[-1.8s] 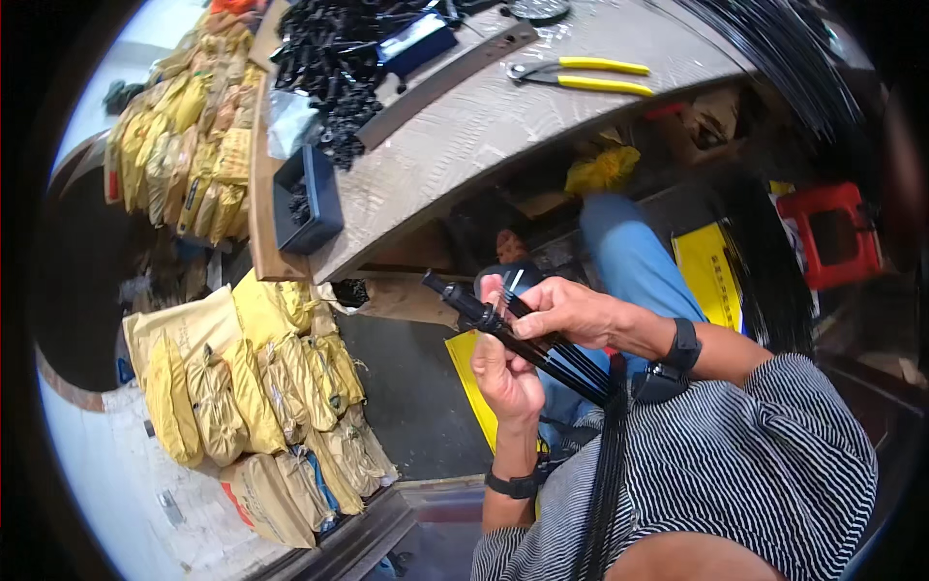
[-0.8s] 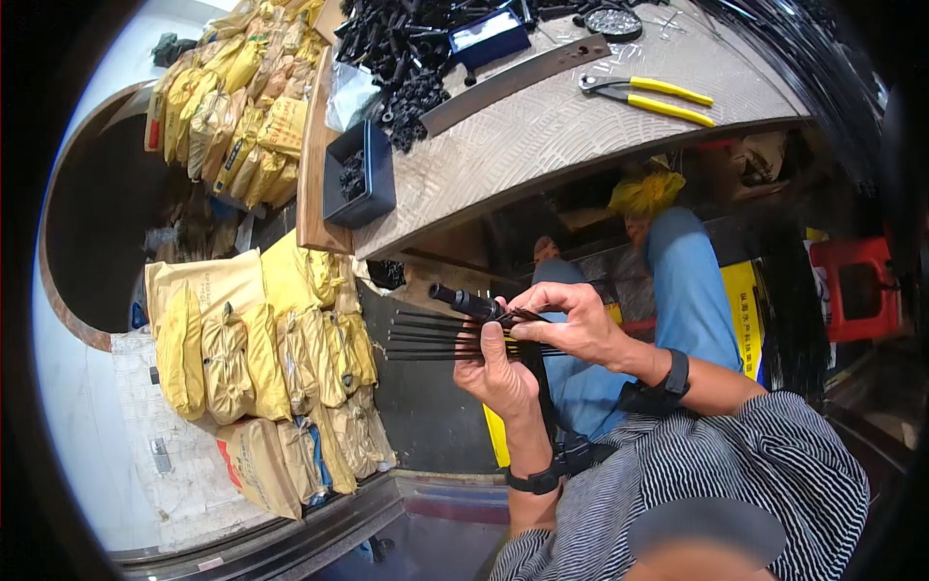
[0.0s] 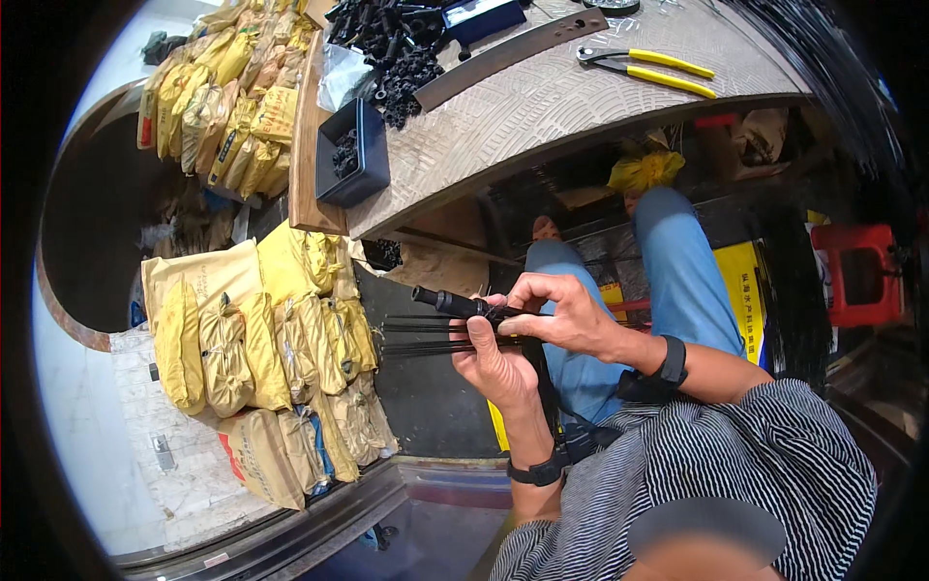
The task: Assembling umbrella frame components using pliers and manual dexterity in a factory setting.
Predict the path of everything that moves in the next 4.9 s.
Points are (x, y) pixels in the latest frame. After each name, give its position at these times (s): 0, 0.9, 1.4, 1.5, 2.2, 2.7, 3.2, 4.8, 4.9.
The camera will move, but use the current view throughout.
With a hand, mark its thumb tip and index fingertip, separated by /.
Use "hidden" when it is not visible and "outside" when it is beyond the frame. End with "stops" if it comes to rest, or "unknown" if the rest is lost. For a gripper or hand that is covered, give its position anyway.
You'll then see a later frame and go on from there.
black umbrella rib bundle with runner: (485, 322) (481, 329) (487, 331) (486, 332) (491, 350) (503, 365) (533, 333) (564, 354) (566, 356)
yellow-handled end-cutting pliers: (644, 67) (644, 67) (644, 67) (644, 67) (644, 67) (644, 67) (644, 67) (654, 301) (656, 301)
left hand: (471, 321)/(471, 303) (475, 330)/(472, 311) (473, 338)/(483, 309) (469, 338)/(479, 309) (475, 367)/(500, 331) (546, 354)/(523, 333) (560, 303)/(544, 294) (595, 332)/(572, 330) (596, 338)/(573, 333)
right hand: (509, 329)/(518, 313) (512, 330)/(518, 313) (513, 335)/(520, 319) (514, 339)/(520, 323) (517, 356)/(527, 333) (531, 357)/(515, 316) (655, 66)/(656, 59) (671, 287)/(648, 276) (680, 291)/(657, 282)

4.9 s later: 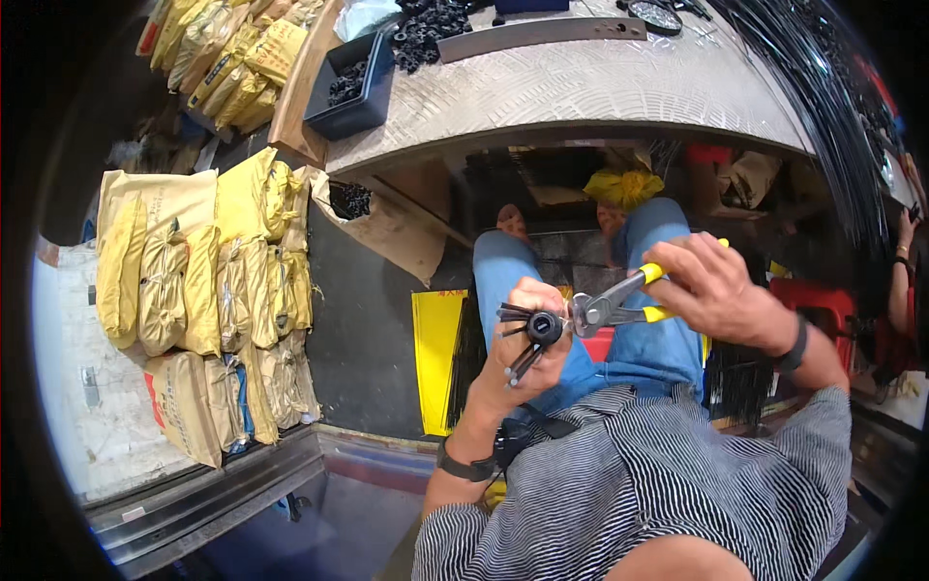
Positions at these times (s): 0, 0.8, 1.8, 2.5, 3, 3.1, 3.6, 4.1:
black umbrella rib bundle with runner: (540, 334) (541, 374) (526, 353) (477, 352) (488, 366) (482, 353) (476, 350) (483, 323)
yellow-handled end-cutting pliers: (639, 296) (648, 342) (619, 315) (588, 296) (608, 327) (605, 318) (590, 295) (594, 290)
left hand: (572, 321)/(553, 310) (603, 390)/(594, 321) (590, 364)/(553, 290) (518, 322)/(487, 267) (556, 387)/(542, 316) (545, 373)/(528, 309) (538, 351)/(514, 297) (480, 339)/(515, 276)
right hand: (662, 292)/(645, 277) (690, 367)/(661, 317) (630, 335)/(631, 316) (590, 291)/(573, 261) (647, 352)/(621, 316) (623, 337)/(600, 283) (622, 303)/(605, 281) (632, 307)/(610, 285)

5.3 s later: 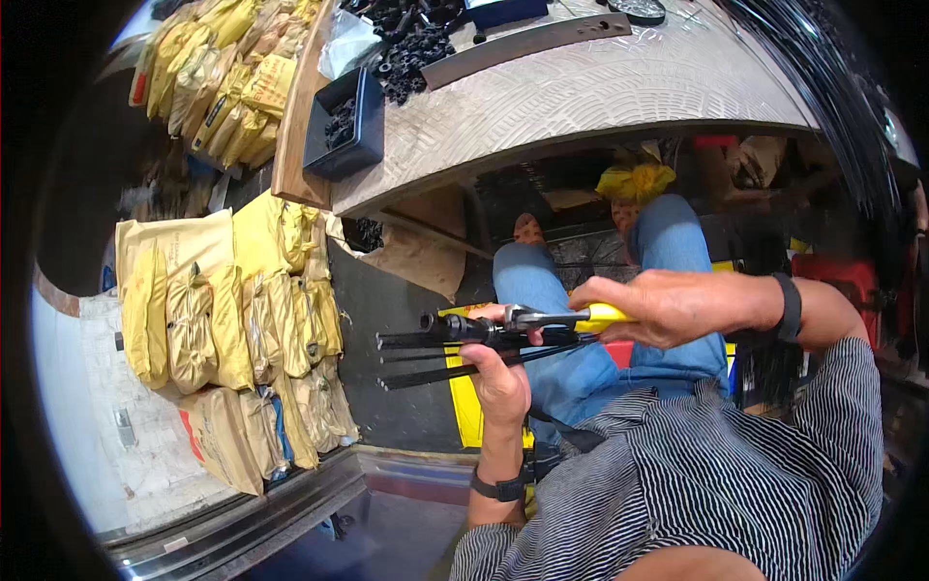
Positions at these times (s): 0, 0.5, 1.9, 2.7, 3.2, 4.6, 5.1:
black umbrella rib bundle with runner: (482, 341) (482, 339) (481, 397) (481, 379) (485, 382) (501, 303) (501, 331)
yellow-handled end-cutting pliers: (586, 317) (580, 316) (592, 339) (597, 334) (596, 341) outside outside
left hand: (461, 353)/(508, 314) (455, 352)/(499, 314) (545, 404)/(513, 360) (476, 397)/(511, 336) (495, 407)/(516, 350) (486, 315)/(513, 279) (472, 352)/(521, 301)
right hand: (611, 341)/(586, 305) (599, 337)/(571, 298) (620, 334)/(615, 311) (634, 359)/(614, 344) (623, 368)/(594, 331) (646, 4)/(650, 4) (642, 11)/(657, 6)

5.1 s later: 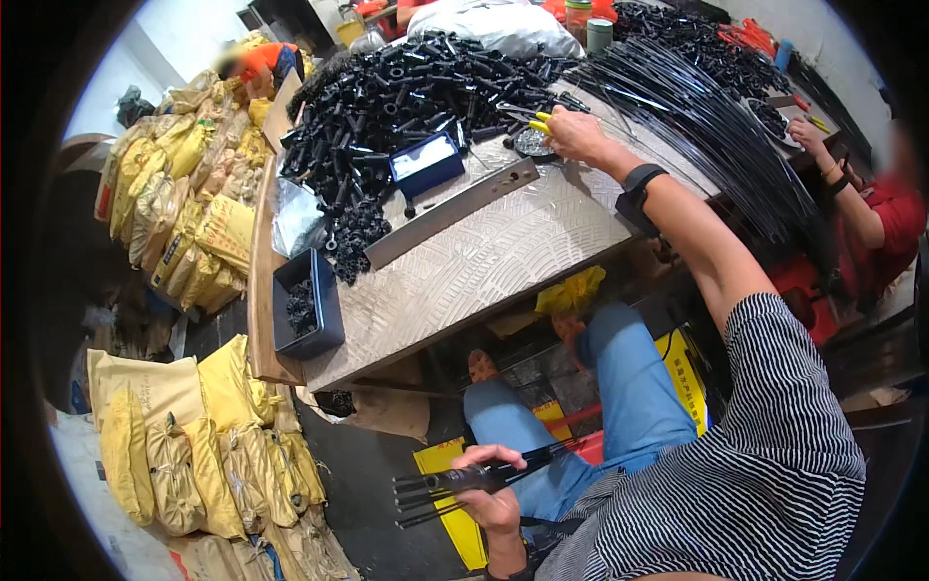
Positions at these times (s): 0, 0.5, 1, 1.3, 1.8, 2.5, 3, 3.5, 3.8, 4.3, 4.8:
black umbrella rib bundle with runner: (476, 479) (531, 477) (538, 487) (530, 486) (522, 490) (516, 498) (508, 500) (481, 487) (483, 482) (487, 495) (497, 510)
yellow-handled end-cutting pliers: (537, 121) (596, 401) (594, 419) (598, 415) (585, 415) (569, 439) (556, 445) (560, 440) (552, 427) (554, 450) (575, 461)
left hand: (457, 501)/(487, 451) (543, 491)/(558, 437) (553, 502)/(562, 444) (553, 499)/(559, 442) (539, 498)/(550, 449) (525, 514)/(538, 460) (514, 510)/(530, 463) (478, 508)/(501, 454) (492, 498)/(508, 448) (492, 513)/(510, 451) (497, 527)/(520, 477)
right hand: (543, 143)/(555, 132) (574, 449)/(569, 438) (573, 465)/(567, 452) (569, 458)/(565, 443) (568, 452)/(568, 446) (550, 481)/(547, 470) (539, 481)/(539, 469) (592, 423)/(579, 412) (580, 406)/(555, 393) (589, 435)/(572, 422) (626, 449)/(601, 442)

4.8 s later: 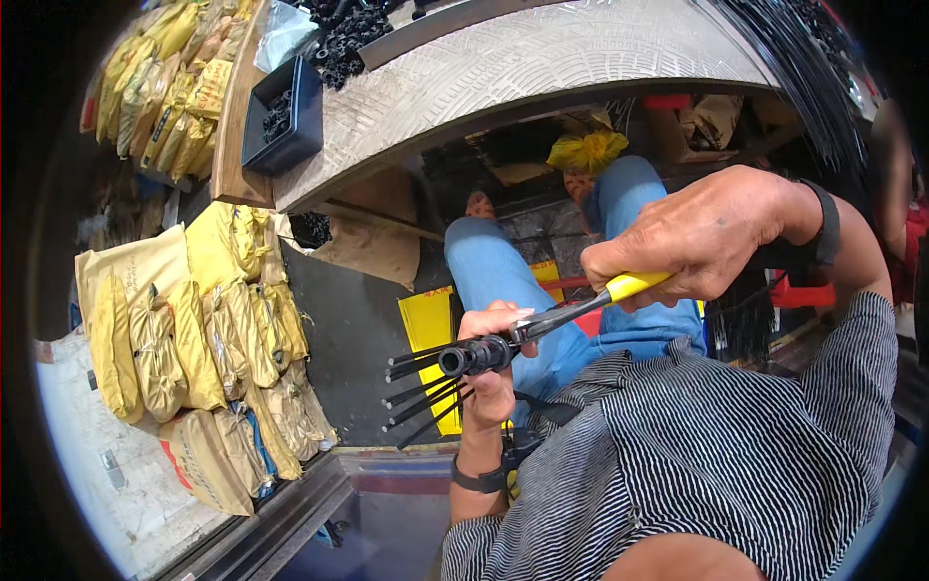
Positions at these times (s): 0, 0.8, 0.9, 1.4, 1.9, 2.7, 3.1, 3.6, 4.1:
black umbrella rib bundle with runner: (476, 363) (387, 324) (396, 298) (496, 217) (508, 215) (465, 221) (436, 205) (556, 143) (615, 128)
yellow-handled end-cutting pliers: (602, 296) (587, 16) stops
small black notched plastic hub: hidden hidden hidden hidden hidden hidden (381, 39) (545, 95) (608, 83)
left hand: (473, 388)/(512, 323) (341, 345)/(357, 313) (282, 353)/(312, 316) (518, 242)/(474, 195) (514, 213)/(489, 202) (490, 235)/(489, 201) (461, 210)/(438, 173) (584, 152)/(556, 126) (632, 137)/(611, 110)
right hand: (653, 310)/(624, 292) (567, 191)/(566, 159) (577, 319)/(558, 292) (514, 239)/(517, 237) (522, 223)/(510, 196) (366, 27)/(351, 29) (397, 44)/(374, 31) (564, 82)/(532, 95) (635, 77)/(608, 69)

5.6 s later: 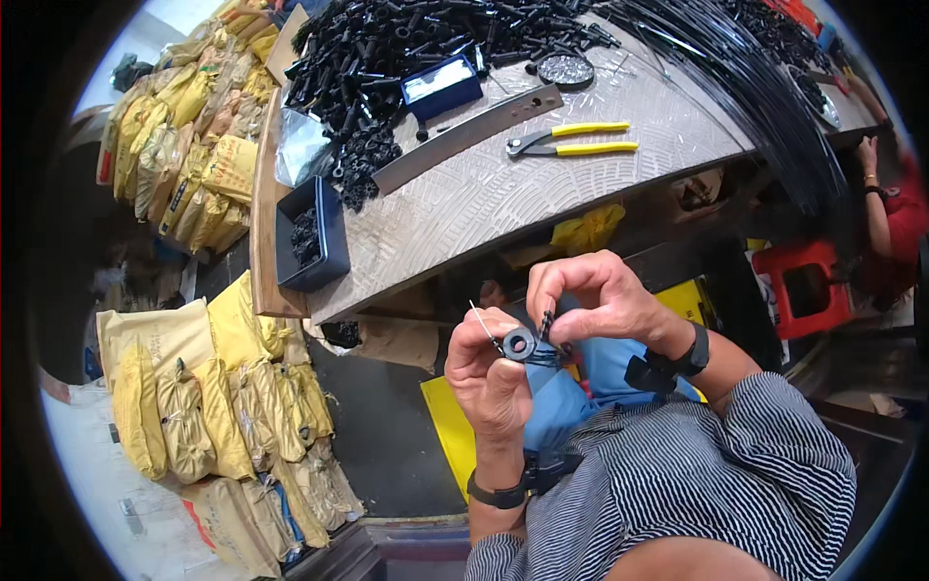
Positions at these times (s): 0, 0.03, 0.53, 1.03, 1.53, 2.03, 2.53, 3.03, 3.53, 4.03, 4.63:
black umbrella rib bundle with runner: (543, 346) (540, 350) (515, 359) (515, 399) (506, 411) (499, 388) (492, 425) (526, 424) (524, 410) (524, 414) (503, 428)
small black notched plastic hub: (518, 344) (517, 349) (485, 366) (479, 419) (476, 417) (472, 388) (468, 442) (508, 442) (495, 435) (502, 440) (487, 425)
left hand: (520, 366)/(505, 331) (517, 371)/(502, 336) (482, 391)/(470, 359) (474, 432)/(473, 399) (479, 433)/(472, 405) (471, 400)/(452, 376) (488, 440)/(456, 400) (560, 441)/(530, 417) (497, 463)/(516, 410) (504, 471)/(531, 418) (490, 446)/(515, 414)
right hand: (551, 341)/(543, 322) (550, 348)/(541, 329) (512, 392)/(512, 356) (515, 422)/(494, 397) (505, 422)/(496, 386) (499, 397)/(488, 372) (515, 412)/(505, 396) (534, 419)/(519, 411) (699, 537)/(686, 545) outside (556, 154)/(574, 133)

